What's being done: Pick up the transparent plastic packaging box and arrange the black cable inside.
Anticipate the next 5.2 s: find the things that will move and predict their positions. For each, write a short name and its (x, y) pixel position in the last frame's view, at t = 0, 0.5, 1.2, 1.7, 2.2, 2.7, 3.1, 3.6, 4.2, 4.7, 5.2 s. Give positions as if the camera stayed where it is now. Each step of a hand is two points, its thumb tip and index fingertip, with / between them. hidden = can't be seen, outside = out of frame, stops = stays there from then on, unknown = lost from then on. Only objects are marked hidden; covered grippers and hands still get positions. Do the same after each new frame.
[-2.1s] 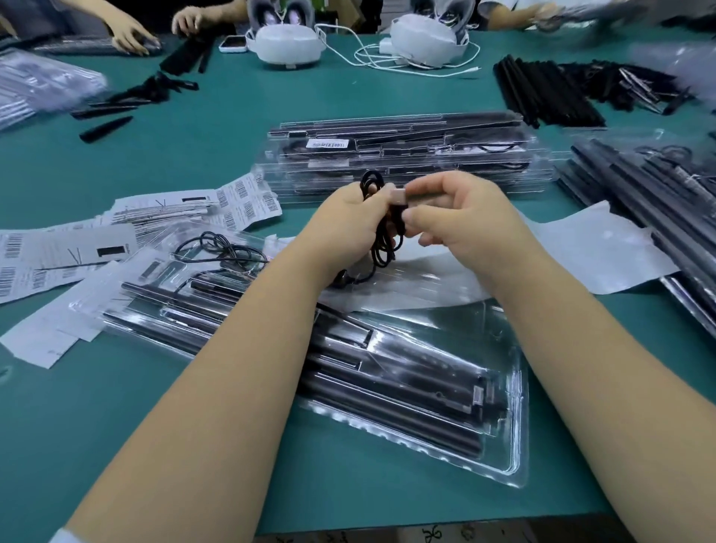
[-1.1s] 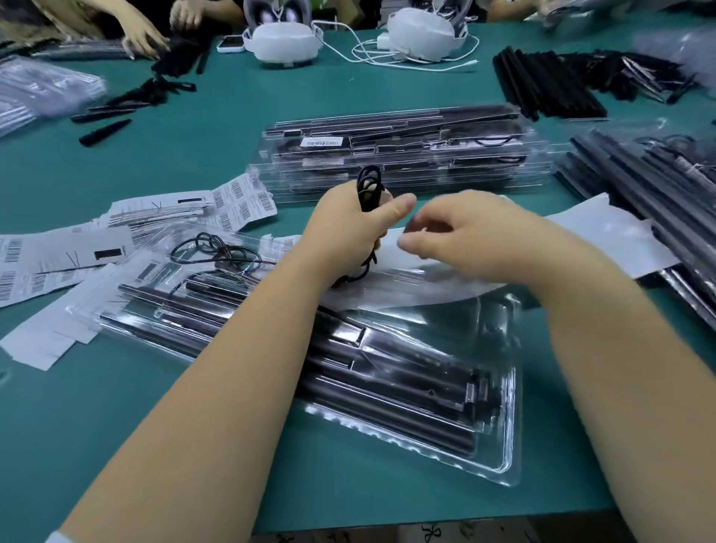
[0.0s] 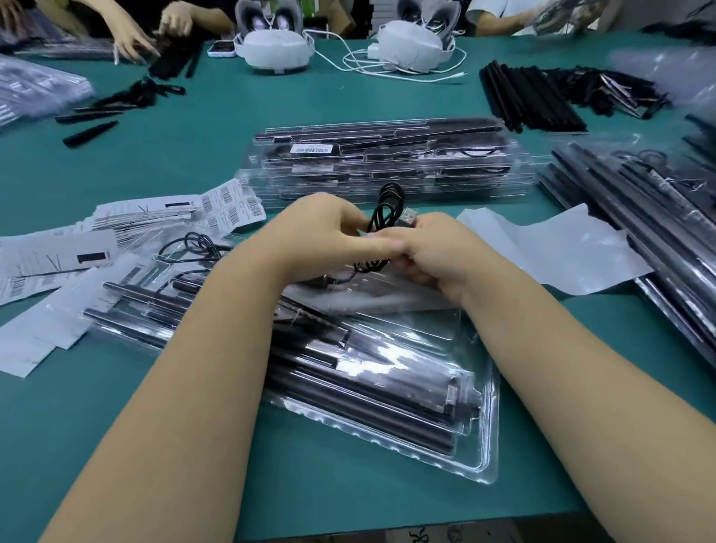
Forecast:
coiled black USB cable: (383, 226) (389, 218) (381, 225) (386, 228) (394, 230) (384, 238) (394, 248) (390, 247) (403, 254) (408, 255) (407, 271)
left hand: (407, 244)/(371, 254) (391, 256)/(384, 257) (383, 238)/(374, 251) (387, 241)/(381, 256) (383, 241)/(376, 258) (385, 239)/(379, 253) (375, 239)/(387, 210) (343, 243)/(329, 267) (354, 245)/(348, 259) (349, 241)/(341, 261) (362, 259)/(346, 274)
right hand: (373, 244)/(386, 250) (364, 234)/(376, 245) (410, 232)/(361, 189) (395, 238)/(381, 206) (397, 241)/(377, 227) (374, 230)/(396, 242) (397, 235)/(397, 258) (394, 232)/(396, 259) (398, 237)/(402, 257) (414, 253)/(404, 271) (417, 275)/(414, 269)

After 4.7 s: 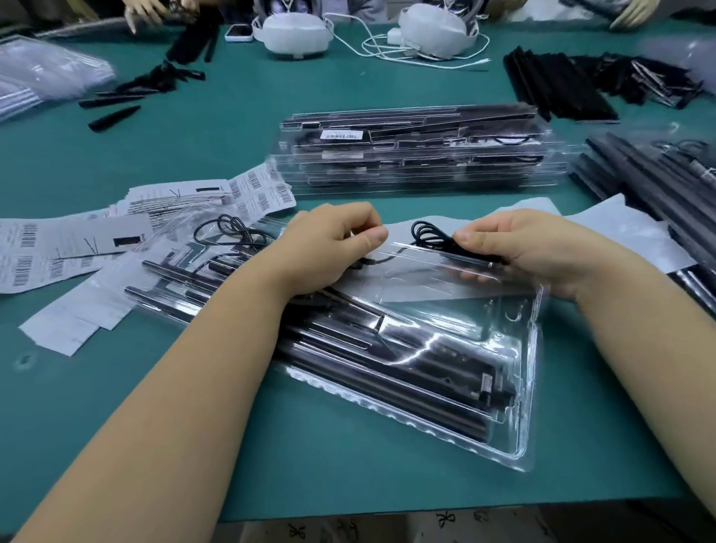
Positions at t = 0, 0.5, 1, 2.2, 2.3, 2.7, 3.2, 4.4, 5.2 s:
clear plastic packaging box with black rods: (332, 328) (328, 331) (328, 329) (329, 327) (328, 328) (328, 328) (328, 327) (321, 336) (319, 334)
coiled black USB cable: (445, 243) (445, 259) (446, 268) (461, 282) (467, 295) (479, 311) (452, 311) (428, 319) (426, 318)
left hand: (384, 228)/(376, 247) (398, 246)/(380, 261) (383, 226)/(375, 256) (381, 223)/(376, 255) (382, 224)/(376, 254) (383, 224)/(374, 257) (384, 224)/(376, 256) (430, 275)/(415, 275) (421, 265)/(411, 274)
right hand: (453, 241)/(440, 259) (454, 263)/(453, 257) (462, 274)/(443, 261) (466, 259)/(447, 234) (470, 266)/(451, 244) (486, 268)/(464, 262) (495, 325)/(456, 287) (470, 328)/(438, 302) (486, 315)/(502, 322)

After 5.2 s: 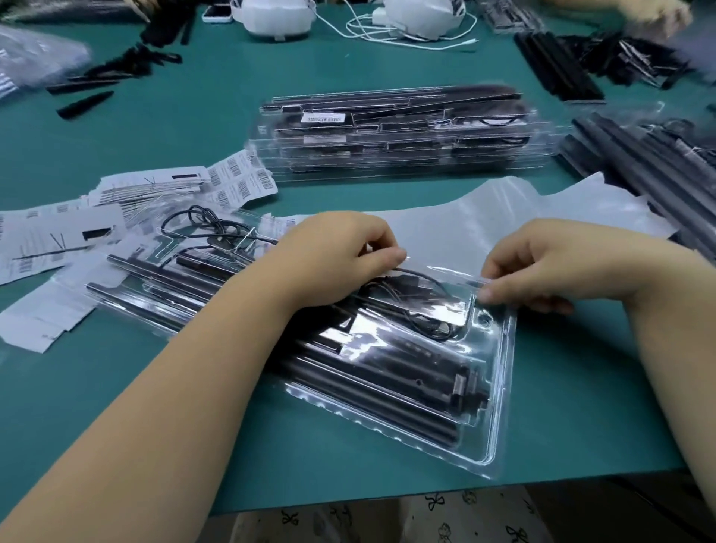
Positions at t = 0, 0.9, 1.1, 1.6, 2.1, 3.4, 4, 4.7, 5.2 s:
clear plastic packaging box with black rods: (302, 324) (289, 274) (290, 271) (289, 259) (289, 271) (296, 286) (287, 290) (298, 313) (321, 306)
coiled black USB cable: (412, 305) (403, 230) (405, 226) (406, 215) (402, 233) (411, 243) (398, 255) (419, 263) (432, 253)
left hand: (406, 251)/(395, 260) (375, 171)/(370, 186) (375, 168)/(370, 186) (375, 153)/(361, 185) (381, 162)/(343, 204) (419, 256)/(423, 205) (320, 207)/(302, 233) (346, 227)/(303, 255) (329, 239)/(321, 260)
right hand: (471, 299)/(488, 306) (456, 221)/(464, 261) (456, 216)/(462, 254) (462, 197)/(467, 237) (461, 221)/(466, 248) (430, 267)/(417, 209) (433, 268)/(416, 201) (452, 225)/(439, 222) (465, 211)/(448, 210)

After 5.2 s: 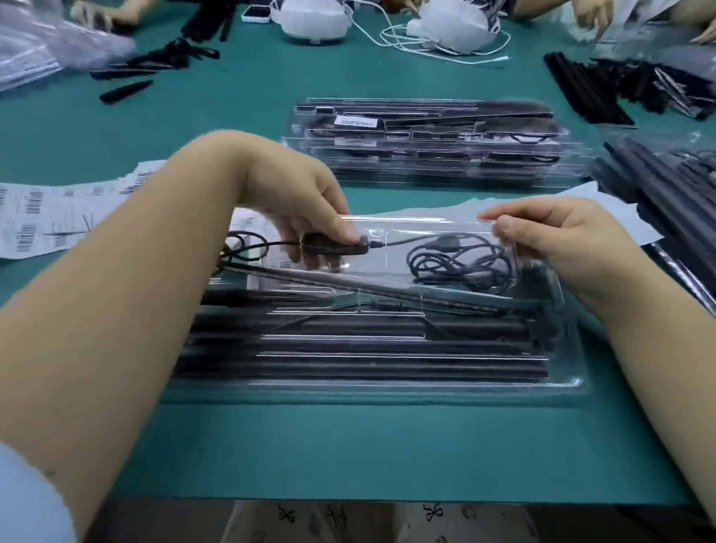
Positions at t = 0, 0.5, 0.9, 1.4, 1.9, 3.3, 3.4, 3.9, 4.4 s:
clear plastic packaging box with black rods: (341, 305) (347, 307) (350, 303) (383, 291) (403, 289) (394, 303) (394, 304) (392, 303) (397, 298)
coiled black USB cable: (456, 262) (458, 264) (466, 263) (496, 264) (513, 266) (490, 275) stops
left hand: (356, 239)/(344, 260) (351, 264)/(352, 276) (419, 193)/(358, 226) (325, 210)/(307, 232) (217, 236)/(236, 206) (337, 251)/(338, 184) (349, 273)/(351, 204) (354, 282)/(353, 216) (320, 232)/(310, 177)
right hand: (491, 223)/(476, 221) (487, 226)/(473, 222) (506, 202)/(495, 230) (538, 184)/(527, 210) (558, 180)/(544, 205) (479, 260)/(458, 217) (480, 262)/(458, 213) (475, 266)/(459, 213) (543, 213)/(535, 219)

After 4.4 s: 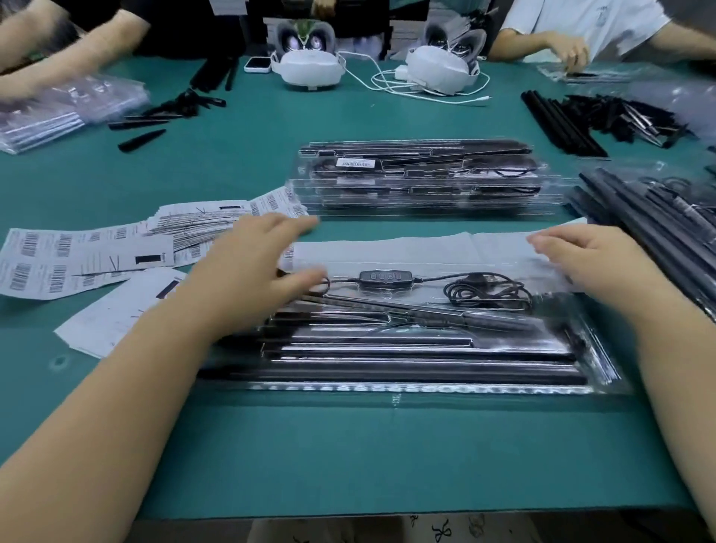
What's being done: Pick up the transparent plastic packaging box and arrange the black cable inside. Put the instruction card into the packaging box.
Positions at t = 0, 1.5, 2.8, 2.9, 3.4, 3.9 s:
clear plastic packaging box with black rods: (401, 322) (416, 337) (335, 357) stops
white instruction card: (121, 310) (224, 276) (526, 243) (524, 240) (541, 236) (546, 255)
left hand: (329, 265)/(318, 216) (231, 271)/(215, 281) (499, 232)/(498, 224) (469, 255)/(458, 221) (468, 269)/(464, 277) (506, 271)/(507, 269)
right hand: (529, 240)/(523, 246) (545, 264)/(544, 270) (519, 246)/(520, 237) (530, 236)/(535, 231) (546, 242)/(541, 241) (530, 285)/(524, 273)

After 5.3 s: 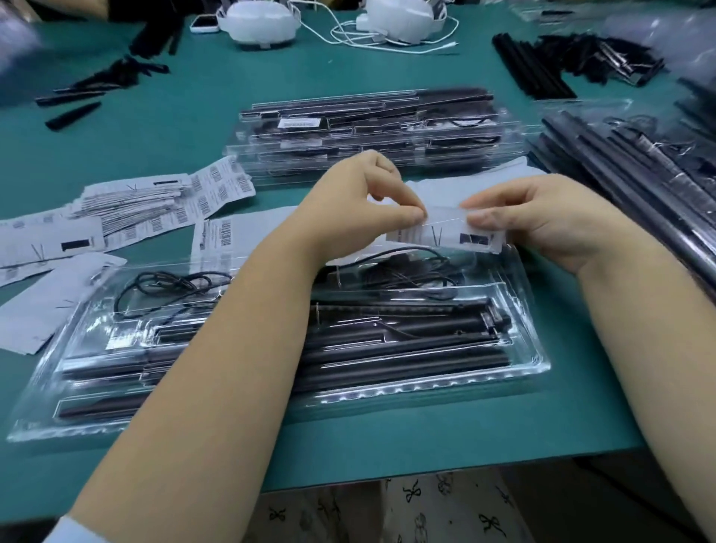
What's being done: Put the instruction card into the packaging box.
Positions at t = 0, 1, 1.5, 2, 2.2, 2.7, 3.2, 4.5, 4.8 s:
clear plastic packaging box with black rods: (285, 330) (286, 331) (285, 330) (284, 332) (285, 333) (281, 330) (264, 319) (347, 279) (359, 264)
coiled black USB cable: (408, 272) (408, 272) (408, 272) (408, 272) (408, 272) (411, 281) (390, 261) (414, 234) (435, 220)
white instruction card: (445, 232) (408, 267) (406, 266) (406, 266) (406, 266) (423, 256) (404, 237) (425, 213) (450, 197)
left hand: (425, 211)/(432, 214) (415, 220)/(426, 224) (428, 238)/(424, 234) (433, 246)/(419, 237) (435, 243)/(419, 244) (443, 220)/(421, 229) (432, 190)/(368, 223) (280, 209)/(246, 241) (190, 234)/(195, 238)
right hand: (466, 224)/(457, 212) (458, 272)/(439, 242) (469, 220)/(458, 211) (465, 248)/(476, 254) (459, 251)/(482, 263) (467, 252)/(479, 277) (449, 234)/(463, 248) (478, 179)/(491, 215) (508, 167)/(520, 204)

